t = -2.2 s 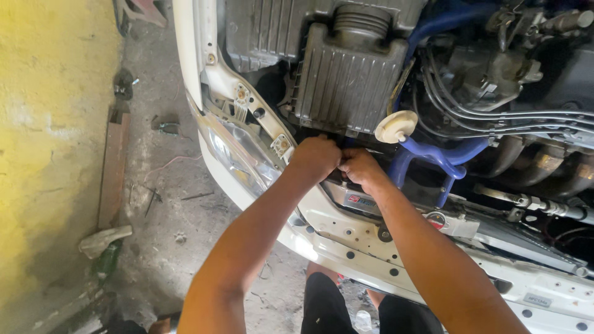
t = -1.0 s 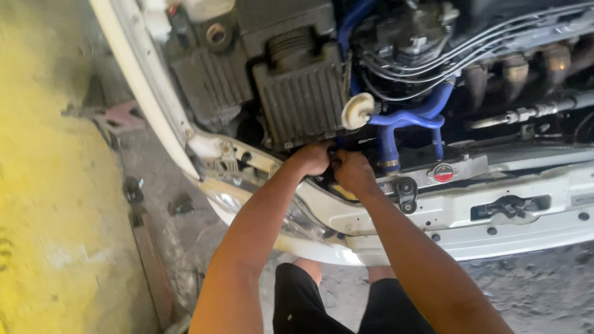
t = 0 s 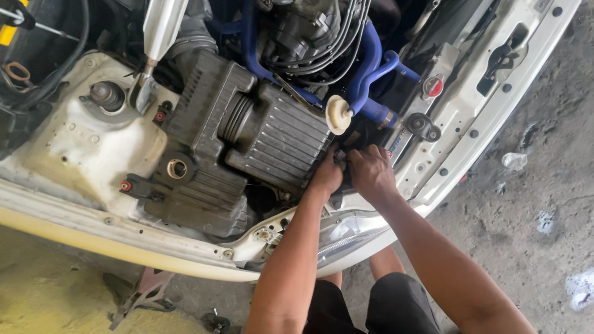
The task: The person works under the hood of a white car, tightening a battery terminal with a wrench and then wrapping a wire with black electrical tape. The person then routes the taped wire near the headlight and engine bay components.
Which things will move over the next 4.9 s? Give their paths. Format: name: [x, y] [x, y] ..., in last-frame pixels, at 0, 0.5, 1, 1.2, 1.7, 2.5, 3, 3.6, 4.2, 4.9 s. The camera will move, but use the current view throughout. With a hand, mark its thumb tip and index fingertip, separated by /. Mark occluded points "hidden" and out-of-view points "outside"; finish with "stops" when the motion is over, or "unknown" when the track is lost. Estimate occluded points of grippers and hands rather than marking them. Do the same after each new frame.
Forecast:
left hand: [342, 161]/[340, 144] [346, 161]/[341, 160] [338, 164]/[331, 162] [340, 160]/[334, 162] [341, 160]/[335, 163] [345, 157]/[339, 160] stops
right hand: [353, 164]/[352, 160] [357, 176]/[357, 173] [356, 172]/[357, 166] [355, 171]/[355, 161] [348, 181]/[348, 168] [357, 178]/[373, 151] [342, 172]/[366, 137] [356, 180]/[362, 152] [350, 169]/[366, 138] [350, 173]/[360, 153]

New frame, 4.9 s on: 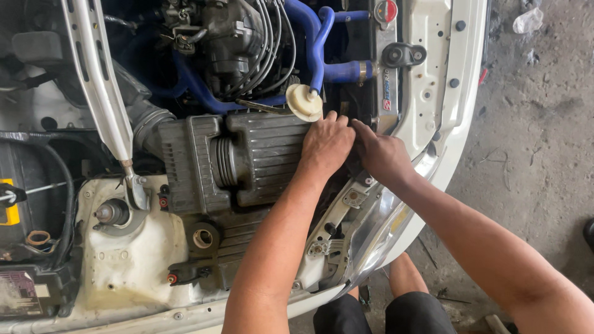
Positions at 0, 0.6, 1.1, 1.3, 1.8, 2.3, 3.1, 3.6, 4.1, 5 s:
right hand: [359, 144]/[356, 120] [356, 137]/[355, 102] [353, 147]/[347, 109] [357, 147]/[353, 117] [360, 139]/[358, 134] [354, 145]/[351, 104] [359, 134]/[362, 118] [357, 145]/[352, 110] [363, 139]/[361, 130] [363, 144]/[360, 126]

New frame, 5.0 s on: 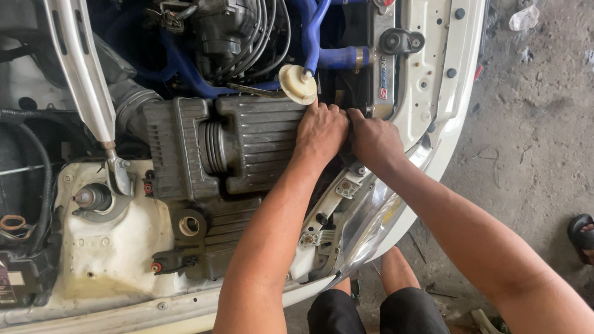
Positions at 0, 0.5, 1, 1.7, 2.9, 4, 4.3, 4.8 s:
right hand: [357, 134]/[355, 114] [359, 128]/[356, 118] [349, 133]/[346, 106] [345, 129]/[343, 104] [350, 125]/[344, 102] [349, 121]/[339, 94] [351, 129]/[341, 88] [352, 130]/[342, 99]

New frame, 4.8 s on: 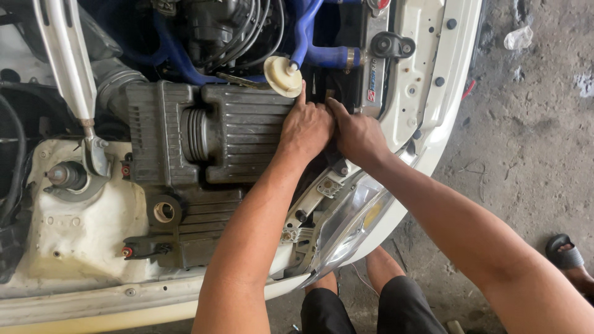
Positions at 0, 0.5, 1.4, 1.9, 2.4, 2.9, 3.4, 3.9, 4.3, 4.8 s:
left hand: [324, 117]/[320, 115] [322, 119]/[318, 118] [325, 117]/[321, 120] [325, 117]/[322, 115] [323, 116]/[322, 119] [324, 118]/[320, 122] [328, 114]/[323, 120] [326, 116]/[325, 120] [323, 125]/[317, 129] [351, 144]/[316, 124]
right hand: [338, 130]/[330, 98] [338, 121]/[325, 93] [338, 132]/[332, 101] [335, 119]/[330, 93] [329, 132]/[330, 88] [340, 134]/[332, 100] [335, 117]/[334, 94] [325, 132]/[330, 88] [342, 130]/[337, 104] [355, 128]/[347, 106]

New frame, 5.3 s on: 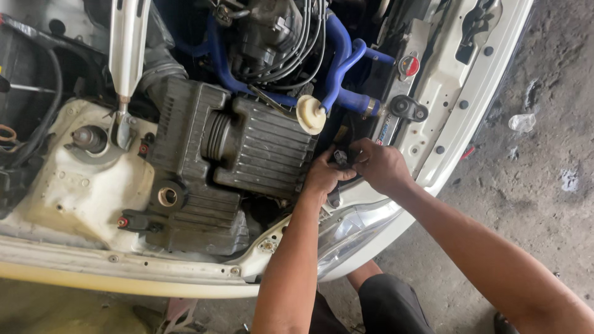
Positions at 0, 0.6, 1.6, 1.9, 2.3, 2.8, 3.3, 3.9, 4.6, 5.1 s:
black electrical tape roll: [358, 160] [362, 193] [407, 217] [379, 229] [354, 230] [389, 206] [420, 224] [430, 224] [425, 231] [403, 201]
left hand: [354, 175]/[333, 147] [347, 168]/[336, 153] [395, 224]/[386, 208] [379, 239]/[373, 220] [347, 234]/[335, 224] [343, 192]/[344, 188] [334, 159]/[329, 162] [334, 167]/[345, 168] [354, 179]/[347, 177] [342, 163]/[345, 166]
right hand: [358, 167]/[356, 149] [360, 193]/[363, 193] [404, 226]/[401, 214] [382, 239]/[374, 217] [356, 242]/[349, 226] [387, 209]/[387, 212] [414, 227]/[416, 229] [426, 228]/[428, 230] [420, 234]/[421, 236] [396, 203]/[396, 202]

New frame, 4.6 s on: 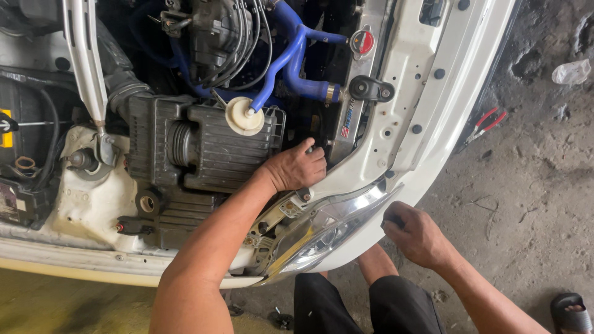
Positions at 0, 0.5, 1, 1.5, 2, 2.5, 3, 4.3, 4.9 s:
wire with gray plug connector: [310, 149] [311, 147] [312, 144] [313, 142] [319, 141] [314, 143] [317, 144] [310, 143] [315, 140]
black electrical tape roll: [394, 221] [365, 191] [322, 167] [321, 161] [312, 160] [309, 166] [317, 159] stops
left hand: [319, 171]/[314, 170] [308, 156]/[313, 157] [304, 147]/[306, 142] [320, 153]/[306, 139] [324, 156]/[325, 151] [321, 152]/[315, 144] [325, 158]/[319, 144] [310, 162]/[309, 150] [314, 158]/[316, 151]
right hand: [387, 224]/[391, 226] [356, 194]/[360, 192] [318, 173]/[317, 160] [314, 164]/[316, 156] [310, 170]/[310, 152] [309, 173]/[309, 167] [316, 164]/[319, 157] [318, 163]/[314, 156] [314, 160]/[313, 159]

